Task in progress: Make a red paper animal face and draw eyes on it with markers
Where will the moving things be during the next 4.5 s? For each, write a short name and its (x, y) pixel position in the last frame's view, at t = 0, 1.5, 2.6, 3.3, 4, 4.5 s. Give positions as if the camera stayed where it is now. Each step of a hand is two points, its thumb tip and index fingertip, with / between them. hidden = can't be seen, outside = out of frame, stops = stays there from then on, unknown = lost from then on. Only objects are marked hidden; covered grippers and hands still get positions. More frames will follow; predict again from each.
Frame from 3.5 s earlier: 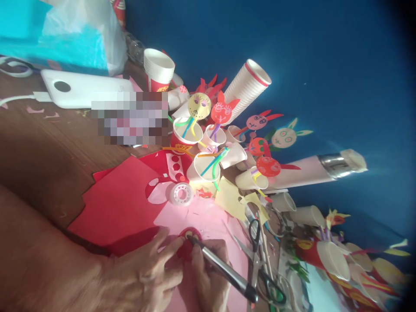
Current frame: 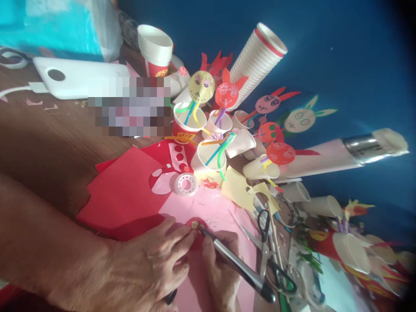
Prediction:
silver and black marker: hidden (231, 262) (232, 265) (233, 266) (237, 268) (231, 261)
left hand: (184, 305)/(189, 259) (186, 294)/(192, 252) (183, 292)/(190, 251) (182, 293)/(190, 250) (182, 293)/(186, 252) (183, 293)/(187, 253)

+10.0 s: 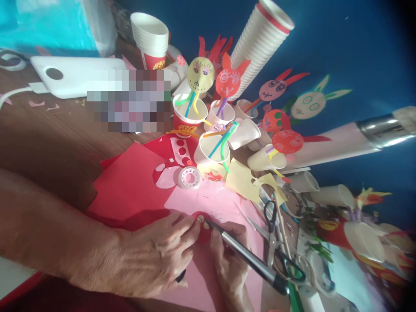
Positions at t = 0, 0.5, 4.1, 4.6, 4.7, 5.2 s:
silver and black marker: (246, 254) (251, 252) (230, 239) (228, 235) (234, 238) (237, 248)
right hand: (214, 231)/(218, 230) (221, 230)/(221, 229) (210, 221)/(212, 219) (207, 223)/(211, 225) (211, 224)/(213, 229) (209, 223)/(209, 236)

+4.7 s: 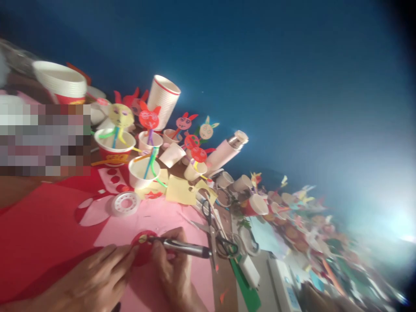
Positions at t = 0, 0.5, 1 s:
right hand: (156, 243)/(159, 248) (152, 242)/(155, 256) (148, 247)/(152, 255)

